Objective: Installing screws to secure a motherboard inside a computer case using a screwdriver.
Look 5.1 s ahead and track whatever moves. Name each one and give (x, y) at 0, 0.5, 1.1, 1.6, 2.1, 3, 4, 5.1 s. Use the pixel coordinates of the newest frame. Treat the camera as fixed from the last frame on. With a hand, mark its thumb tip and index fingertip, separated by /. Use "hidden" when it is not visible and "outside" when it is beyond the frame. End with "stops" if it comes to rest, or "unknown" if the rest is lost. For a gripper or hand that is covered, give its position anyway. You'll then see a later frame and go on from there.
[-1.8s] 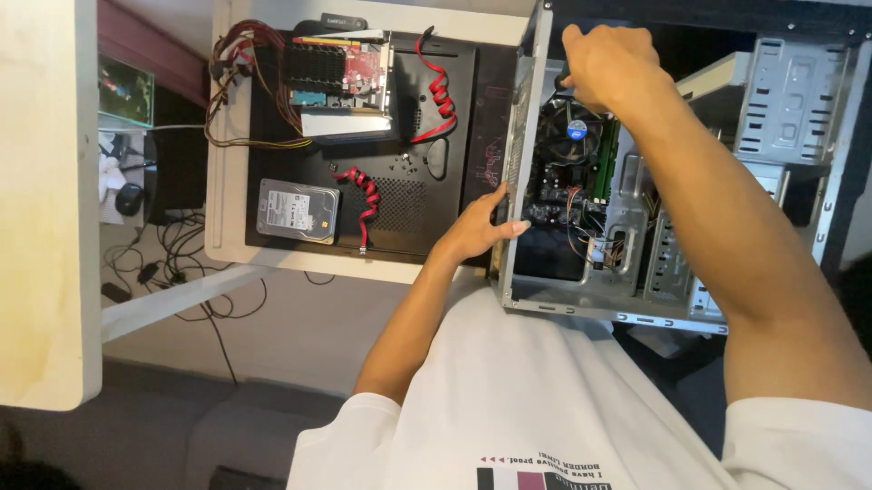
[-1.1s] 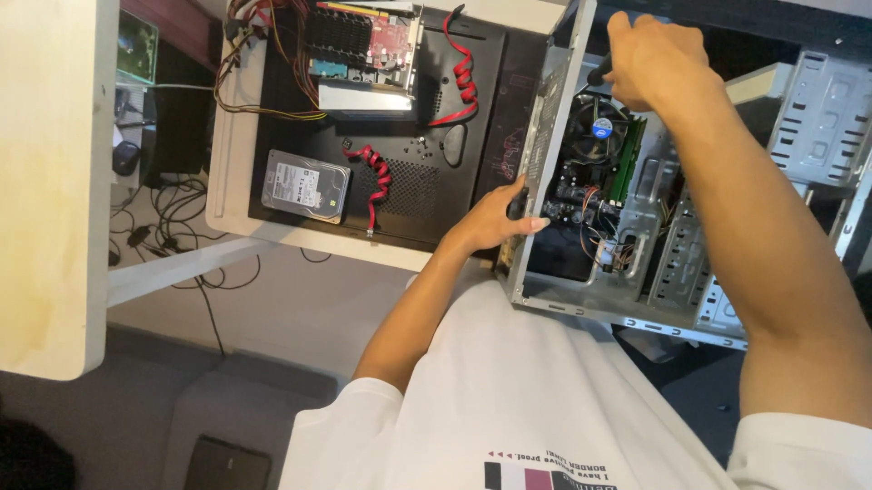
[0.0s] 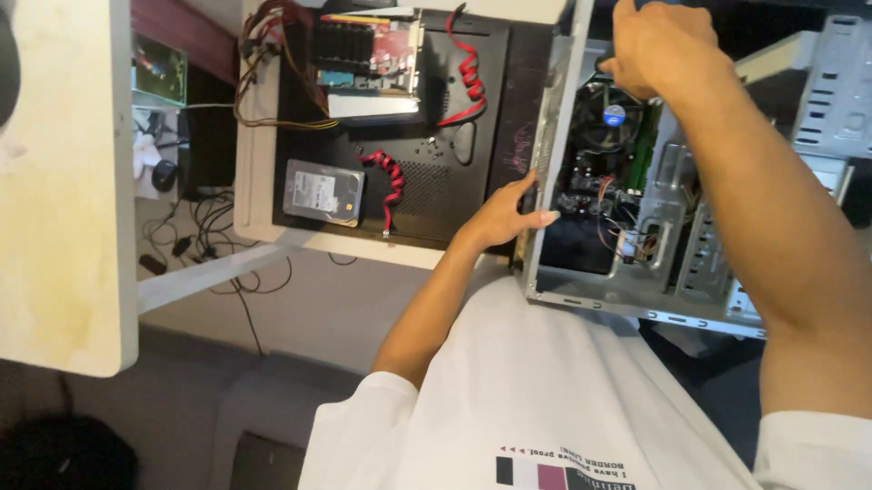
left hand: (549, 220)/(530, 174) (477, 165)/(459, 153) (423, 176)/(419, 158) (447, 188)/(438, 171) (444, 174)/(442, 172) (444, 166)/(435, 150) (437, 158)/(433, 155) (438, 146)/(428, 135)
right hand: (612, 64)/(639, 17) (608, 62)/(620, 36) (614, 51)/(648, 57) (623, 49)/(637, 56) (619, 50)/(641, 58) (637, 60)/(620, 51) (636, 59)/(620, 56) (616, 52)/(652, 59)

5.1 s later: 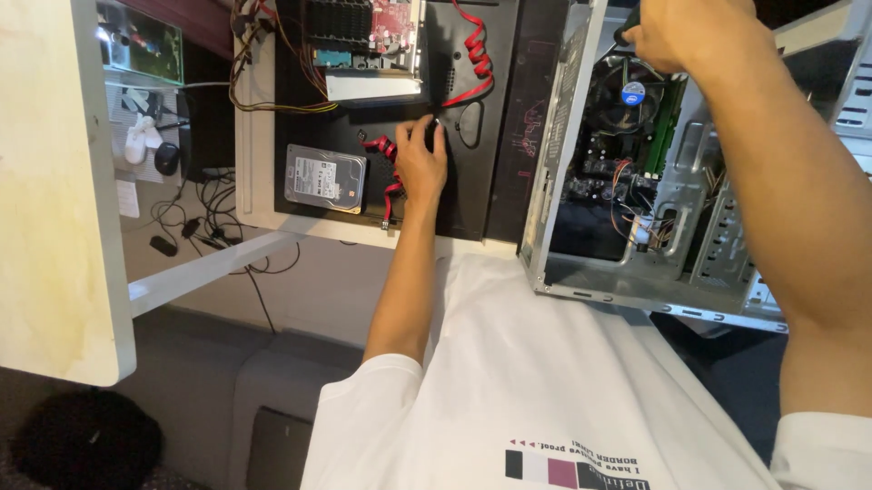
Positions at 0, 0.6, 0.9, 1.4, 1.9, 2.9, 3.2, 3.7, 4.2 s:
screwdriver with black and green handle: (627, 29) (628, 38) (626, 33) (624, 28) (618, 29) (616, 43) (631, 35) (633, 39) (624, 38)
left hand: (440, 129)/(430, 116) (435, 121)/(432, 122) (430, 122)/(425, 122) (406, 173)/(407, 171) (452, 197)/(450, 201) (455, 190)/(449, 197) stops
right hand: (635, 24)/(674, 32) (643, 36)/(671, 40) (635, 34)/(663, 34) (639, 30)/(660, 35) (618, 32)/(654, 22) (630, 44)/outside (644, 37)/(663, 11) stops

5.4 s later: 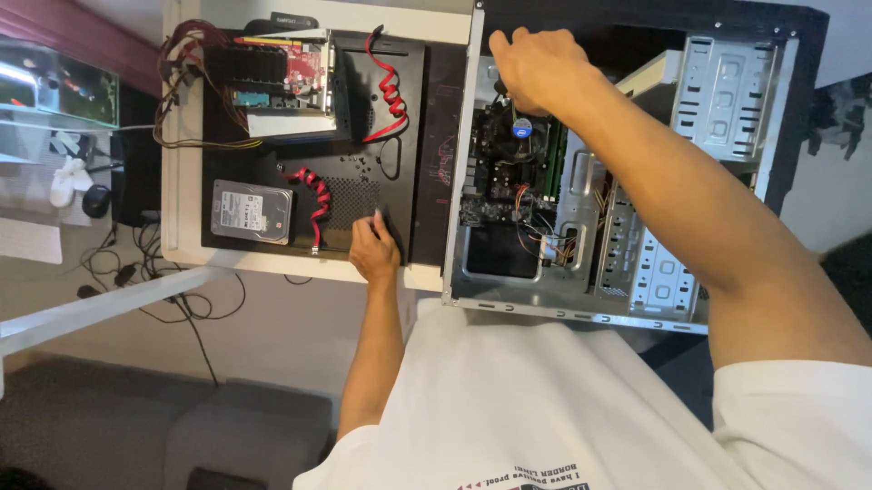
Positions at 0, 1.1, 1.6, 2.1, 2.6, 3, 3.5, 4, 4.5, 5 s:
right hand: (524, 87)/(520, 53) (517, 89)/(529, 65) (526, 90)/(516, 56) (516, 96)/(531, 72) (517, 89)/(523, 74) (515, 93)/(518, 78) (536, 97)/(520, 88) (549, 101)/(537, 83) (537, 94)/(527, 85) (543, 94)/(539, 88)

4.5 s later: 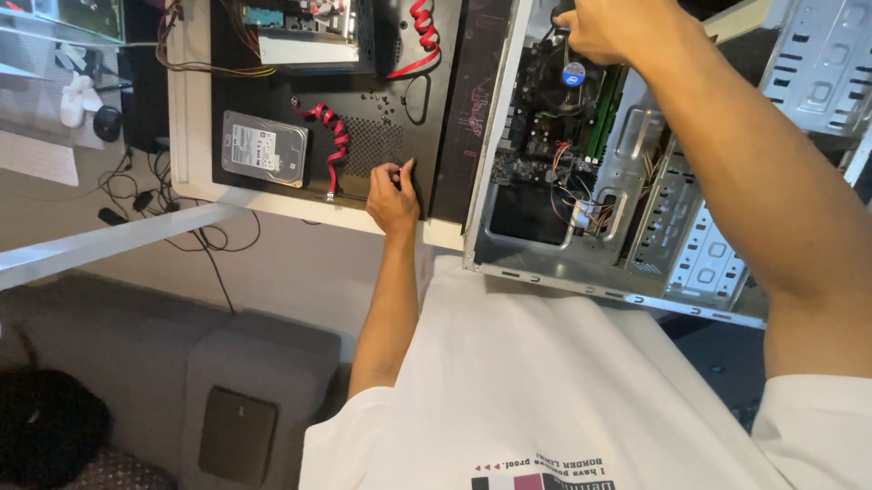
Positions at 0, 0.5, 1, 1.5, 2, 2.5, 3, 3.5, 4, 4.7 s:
screwdriver with black and green handle: (563, 16) (565, 13) (560, 6) outside outside (560, 6) (554, 7) stops
left hand: (407, 163)/(397, 172) (406, 164)/(395, 173) (363, 280)/(378, 280) (381, 269)/(390, 274) (396, 271)/(399, 274) (392, 270)/(399, 276) (399, 281)/(401, 285) (391, 276)/(396, 281) (390, 271)/(398, 275) (402, 280)/(406, 285)
right hand: (597, 25)/(585, 12) (604, 25)/(600, 17) (574, 10)/outside (561, 12)/outside (561, 9)/outside (561, 14)/outside (555, 18)/outside (551, 17)/outside (549, 15)/outside (564, 19)/outside

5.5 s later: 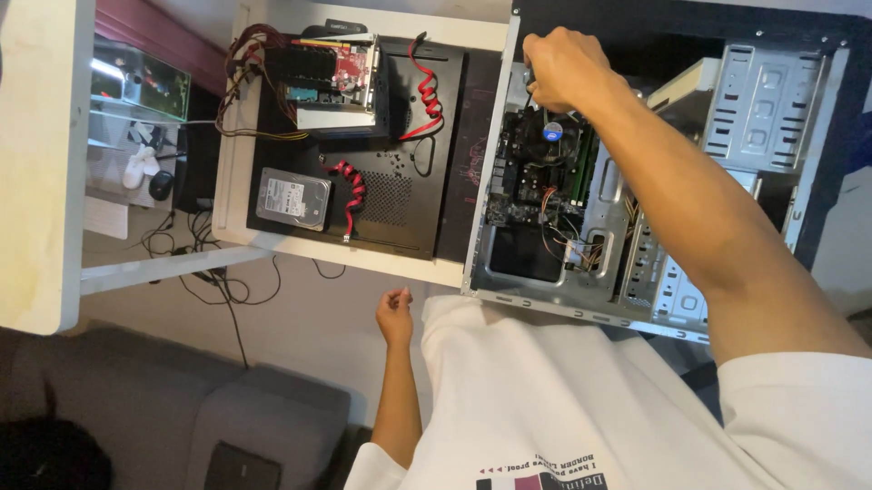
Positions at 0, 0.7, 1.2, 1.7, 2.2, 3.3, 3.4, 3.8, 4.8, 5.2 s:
screwdriver with black and green handle: (530, 79) (631, 189) (599, 250) (591, 245) (592, 245) (585, 241) (586, 241) (628, 215) (534, 194) (528, 192)
small metal screw: hidden hidden (489, 220) (482, 218) (488, 219) (489, 217) (490, 217) (504, 194) hidden hidden
left hand: (406, 293)/(404, 296) (415, 234)/(420, 231) (480, 211)/(497, 211) (470, 214)/(486, 210) (479, 215)/(490, 211) (480, 214)/(487, 207) (481, 214)/(490, 206) (459, 209)/(472, 194) (469, 236)/(477, 193) (469, 229)/(481, 195)
right hand: (542, 88)/(537, 65) (643, 208)/(663, 176) (616, 271)/(636, 249) (606, 263)/(625, 241) (609, 265)/(625, 245) (610, 255)/(620, 236) (611, 256)/(623, 235) (663, 239)/(689, 210) (534, 204)/(536, 184) (527, 204)/(526, 182)

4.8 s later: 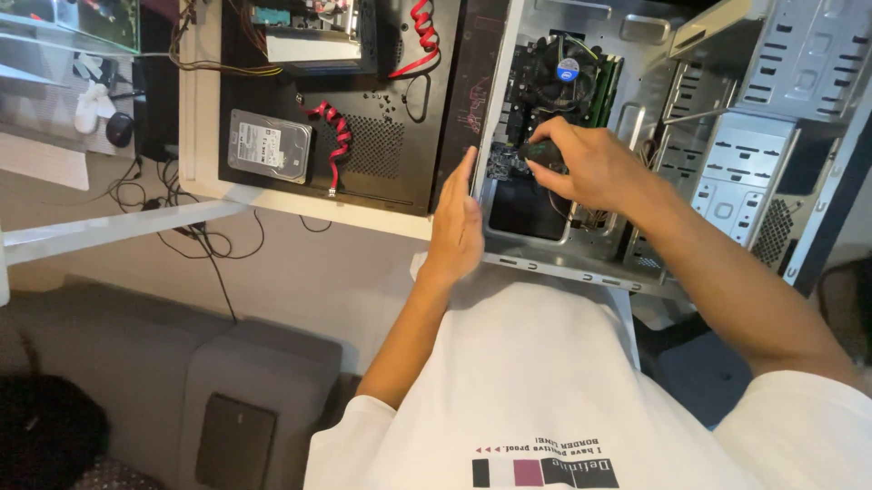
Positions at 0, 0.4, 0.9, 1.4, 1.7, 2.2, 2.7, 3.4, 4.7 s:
screwdriver with black and green handle: (538, 152) (531, 150) (529, 148) (509, 144) (508, 135) (498, 135) (503, 148) (509, 140) (511, 139)
left hand: (465, 204)/(474, 151) (465, 195)/(478, 153) (465, 194)/(479, 153) (465, 195)/(479, 152) (470, 194)/(478, 159) (502, 195)/(473, 154) (499, 210)/(490, 143) (487, 209)/(491, 141) (498, 197)/(483, 148)
right hand: (538, 164)/(541, 140) (530, 164)/(530, 138) (528, 162)/(529, 137) (516, 154)/(522, 130) (511, 143)/(525, 113) (510, 144)/(514, 115) (512, 148)/(523, 127) (527, 149)/(527, 120) (518, 149)/(534, 121)

